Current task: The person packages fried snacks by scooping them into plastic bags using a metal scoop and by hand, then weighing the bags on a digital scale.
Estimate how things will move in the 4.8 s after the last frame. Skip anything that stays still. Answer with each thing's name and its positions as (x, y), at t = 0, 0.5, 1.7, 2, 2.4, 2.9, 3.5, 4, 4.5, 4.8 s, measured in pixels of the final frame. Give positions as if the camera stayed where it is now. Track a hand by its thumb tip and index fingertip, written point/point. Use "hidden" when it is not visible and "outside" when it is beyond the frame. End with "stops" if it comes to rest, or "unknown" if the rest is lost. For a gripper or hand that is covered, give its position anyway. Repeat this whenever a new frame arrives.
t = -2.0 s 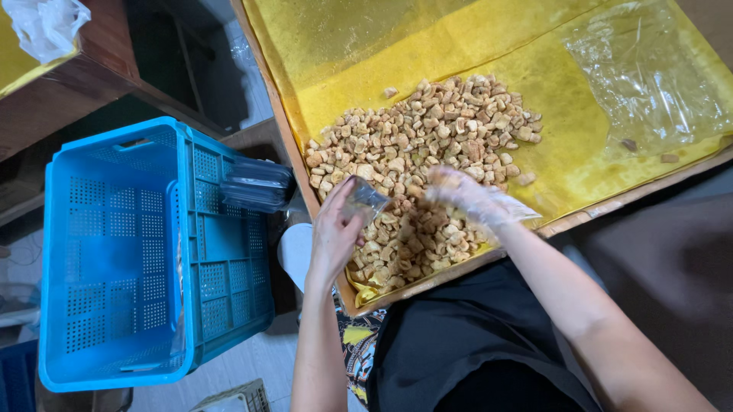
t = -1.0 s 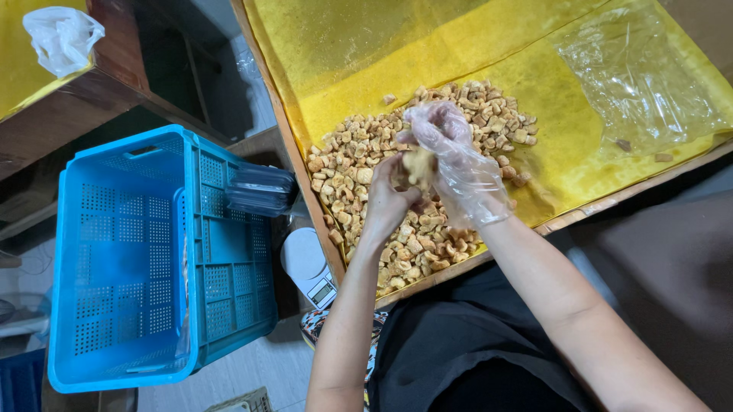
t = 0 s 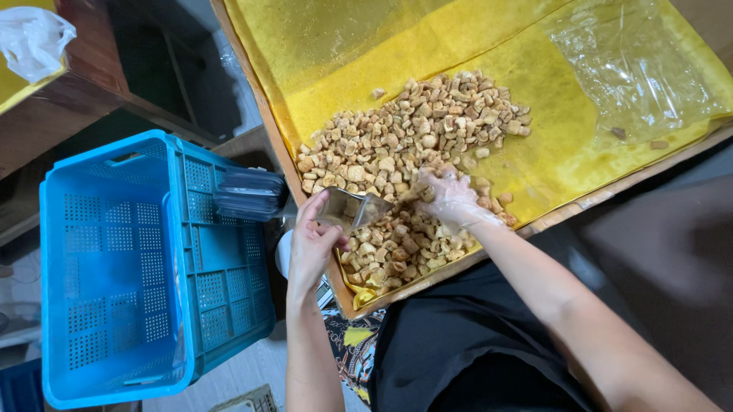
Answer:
clear plastic snack pouch: (352, 211) (358, 213) (384, 177) (383, 173) (387, 176) (396, 181) (379, 195) (376, 188) (378, 192) (368, 198)
handful of fried snacks: (427, 189) (422, 208) (389, 139) (389, 149) (388, 165) hidden hidden hidden hidden hidden
handful of fried snacks: hidden hidden hidden hidden hidden hidden (472, 197) (380, 184) (376, 179) hidden
left hand: (338, 230)/(325, 192) (344, 233)/(333, 193) (388, 195)/(375, 154) (383, 195)/(375, 152) (382, 191)/(375, 150) (377, 195)/(375, 156) (358, 210)/(353, 170) (366, 203)/(368, 169) (363, 203)/(369, 167) (342, 215)/(345, 171)
right hand: (416, 213)/(419, 181) (435, 219)/(418, 195) (388, 116)/(395, 88) (380, 109)/(383, 100) (368, 110)/(377, 103) (399, 129)/(388, 121) (481, 211)/(465, 194) (381, 196)/(367, 174) (415, 211)/(392, 181) (461, 154)/(439, 155)

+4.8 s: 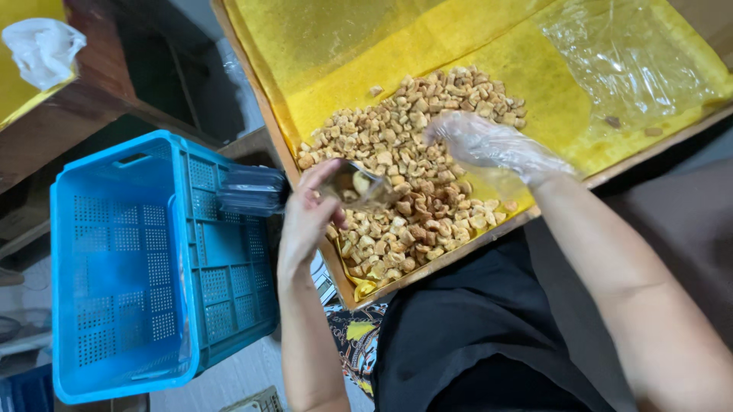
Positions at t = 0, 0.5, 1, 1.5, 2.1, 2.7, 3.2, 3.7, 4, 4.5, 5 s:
clear plastic snack pouch: (361, 187) (359, 191) (365, 179) (344, 195) (249, 246) (260, 244) stops
handful of fried snacks: hidden (474, 208) (380, 156) hidden hidden hidden hidden hidden hidden hidden hidden
left hand: (336, 203)/(338, 160) (338, 207)/(336, 168) (347, 198)/(348, 157) (321, 209)/(321, 170) (237, 255)/(222, 233) (245, 253)/(228, 239) (340, 399)/outside (280, 343)/(281, 342) (234, 261)/(210, 253) (261, 238)/(238, 220) (271, 241)/(253, 236)
right hand: (451, 142)/(430, 145) (479, 222)/(464, 196) (368, 159)/(365, 149) (400, 145)/(398, 135) (422, 176)/(415, 167) (420, 175)/(417, 163) (421, 168)/(419, 155) (418, 169)/(416, 155) (415, 167)/(413, 153) (299, 215)/(294, 190) (264, 229)/(258, 209)

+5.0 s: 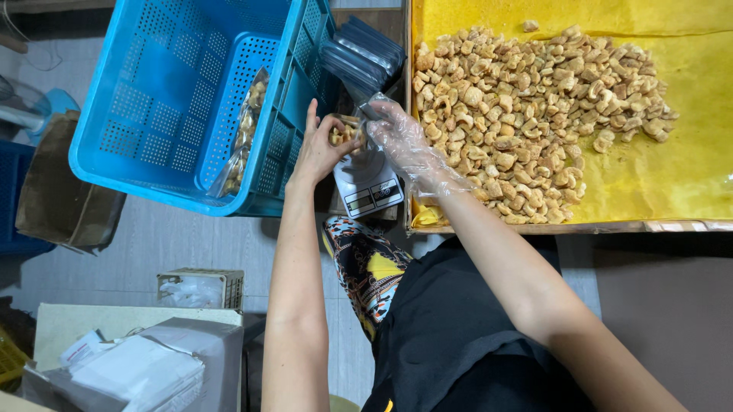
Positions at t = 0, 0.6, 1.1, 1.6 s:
clear plastic snack pouch: (354, 138) (349, 140) (366, 89) (408, 90)
left hand: (358, 145)/(342, 132) (323, 116)/(312, 123) (308, 37)/(288, 57) (397, 21)/(375, 23)
right hand: (372, 128)/(372, 105) (415, 132)/(413, 129) (424, 139)/(411, 125) (451, 134)/(425, 124)

